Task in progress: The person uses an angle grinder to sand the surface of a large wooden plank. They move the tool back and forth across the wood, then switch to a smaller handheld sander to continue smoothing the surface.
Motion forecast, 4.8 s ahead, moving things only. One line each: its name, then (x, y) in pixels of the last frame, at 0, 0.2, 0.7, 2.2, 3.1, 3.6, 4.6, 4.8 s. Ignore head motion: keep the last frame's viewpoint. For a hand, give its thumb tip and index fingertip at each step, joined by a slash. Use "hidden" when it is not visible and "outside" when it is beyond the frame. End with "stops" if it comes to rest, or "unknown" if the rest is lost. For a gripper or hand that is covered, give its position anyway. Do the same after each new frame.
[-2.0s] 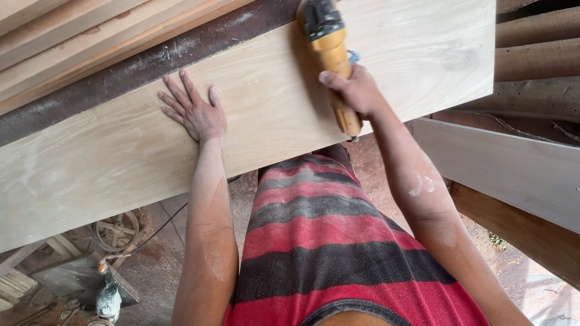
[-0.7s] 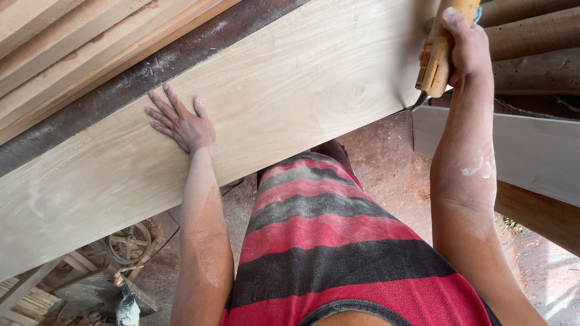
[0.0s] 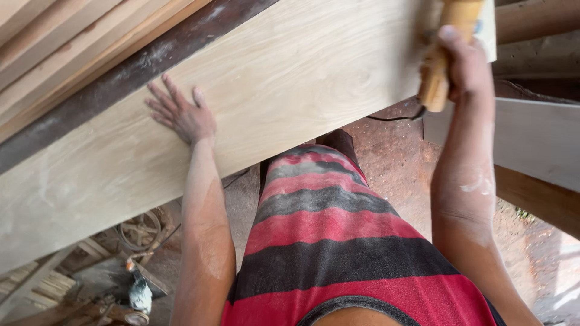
yellow angle grinder: (452, 38) (463, 38) (334, 109) (351, 53) (279, 64) (325, 50) (388, 30) (404, 30)
left hand: (195, 88)/(162, 75) (197, 90)/(164, 78) (206, 85)/(171, 71) (172, 92)/(136, 82) (171, 92)/(135, 82) (173, 93)/(137, 83) stops
right hand: (442, 31)/(439, 36) (448, 45)/(448, 48) (326, 122)/(332, 119) (345, 67)/(345, 63) (272, 72)/(281, 73) (315, 58)/(319, 57) (382, 24)/(380, 26) (401, 20)/(397, 22)

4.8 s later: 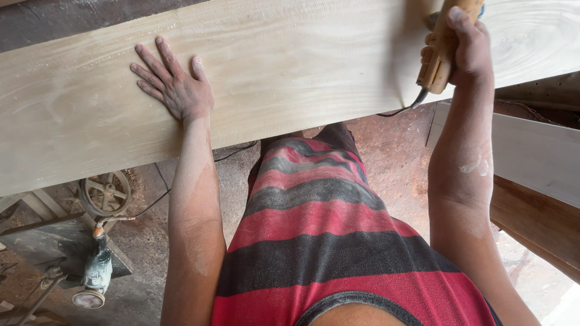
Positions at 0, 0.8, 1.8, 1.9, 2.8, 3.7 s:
yellow angle grinder: (451, 27) (349, 49) (432, 53) (441, 53) (350, 91) (438, 42)
left hand: (195, 59)/(159, 39) (198, 65)/(158, 46) (196, 64)/(158, 47) (196, 64)/(158, 47) (191, 64)/(154, 47) (243, 84)/(213, 57)
right hand: (454, 14)/(443, 18) (337, 61)/(338, 66) (428, 54)/(417, 54) (438, 52)/(425, 53) (345, 111)/(346, 105) (427, 51)/(419, 51)

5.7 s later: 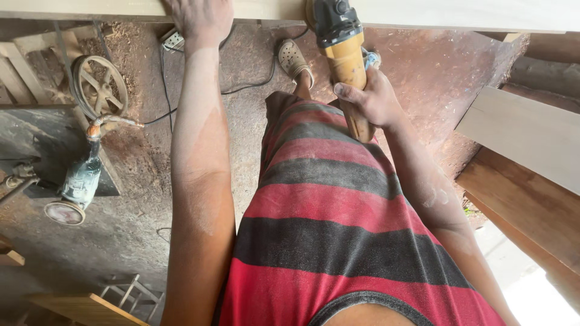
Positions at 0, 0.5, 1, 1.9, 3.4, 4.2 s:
yellow angle grinder: (345, 63) (415, 67) (411, 67) (492, 91) (519, 35) (504, 5)
right hand: (341, 88)/(345, 77) (401, 83)/(401, 74) (396, 82)/(393, 70) (494, 86)/(482, 81) (509, 33)/(487, 35) (489, 12)/(473, 11)

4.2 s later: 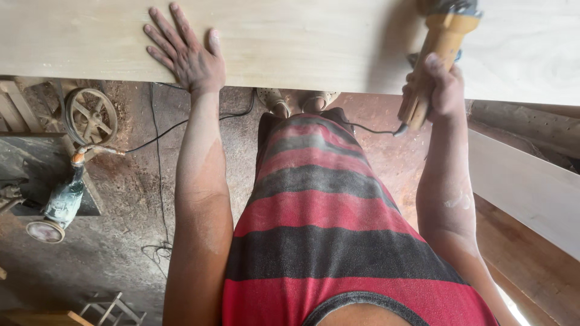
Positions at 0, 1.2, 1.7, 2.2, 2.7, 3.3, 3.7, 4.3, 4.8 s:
yellow angle grinder: (440, 50) (490, 25) (484, 42) (469, 60) (492, 58) (420, 87) (364, 100) (403, 86) (401, 109)
left hand: (211, 27)/(170, 6) (206, 34)/(166, 11) (202, 35)/(162, 13) (197, 38)/(157, 15) (211, 46)/(169, 30) (290, 73)/(275, 36) (223, 143)/(207, 130) (232, 191)/(231, 192) (128, 127)/(127, 127)
right hand: (426, 57)/(417, 54) (493, 17)/(474, 22) (473, 49)/(462, 49) (455, 69)/(445, 65) (483, 68)/(465, 68) (410, 100)/(400, 95) (363, 115)/(358, 110) (398, 99)/(389, 101) (397, 112)/(388, 113)

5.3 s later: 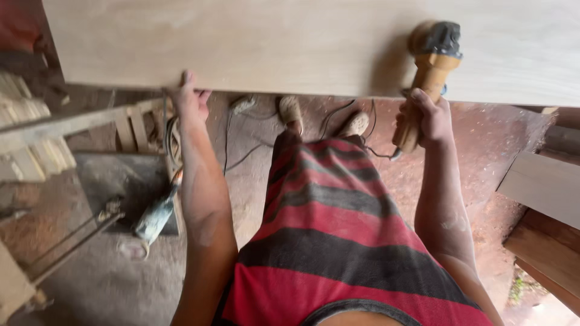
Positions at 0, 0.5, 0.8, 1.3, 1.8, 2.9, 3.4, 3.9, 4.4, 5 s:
yellow angle grinder: (429, 83) (402, 83) (361, 81) (392, 75) (382, 50) (398, 34) (493, 68) (574, 92) (468, 69) (564, 114)
large pale wooden plank: (372, 43) (350, 53) (386, 60) (454, 82) stops
left hand: (188, 75)/(167, 80) (198, 85)/(173, 92) (240, 97)/(217, 99) (262, 58)/(237, 31) (309, 45)/(279, 11) (305, 45)/(277, 6) (304, 46)/(278, 5) (302, 44)/(276, 6) (301, 42)/(277, 3) (302, 38)/(275, 4)
right hand: (416, 90)/(409, 90) (388, 95)/(385, 92) (350, 100)/(350, 95) (380, 85)/(378, 85) (373, 58)/(372, 63) (390, 43)/(390, 51) (482, 69)/(472, 72) (577, 83)/(552, 88) (459, 80)/(455, 87) (566, 104)/(544, 105)

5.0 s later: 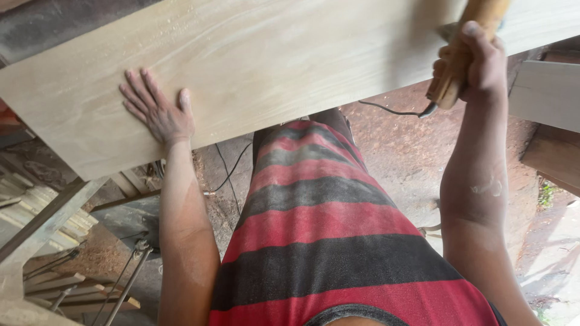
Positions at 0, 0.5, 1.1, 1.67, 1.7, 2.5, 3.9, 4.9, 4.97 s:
yellow angle grinder: (469, 34) (328, 99) (405, 95) (355, 103) (363, 102) (456, 94) (454, 89) (486, 79) (490, 80)
left hand: (183, 84)/(137, 69) (182, 75)/(134, 56) (226, 90)/(203, 62) (226, 88)/(197, 60) (226, 89)/(197, 60) (222, 89)/(192, 62) (264, 98)/(238, 54) (254, 106)/(228, 60) (254, 106)/(227, 60)
right hand: (462, 29)/(451, 29) (326, 120)/(331, 111) (396, 97)/(389, 93) (346, 121)/(349, 116) (353, 119)/(355, 114) (458, 78)/(450, 77) (455, 76)/(446, 75) (487, 69)/(477, 64) (502, 68)/(489, 60)

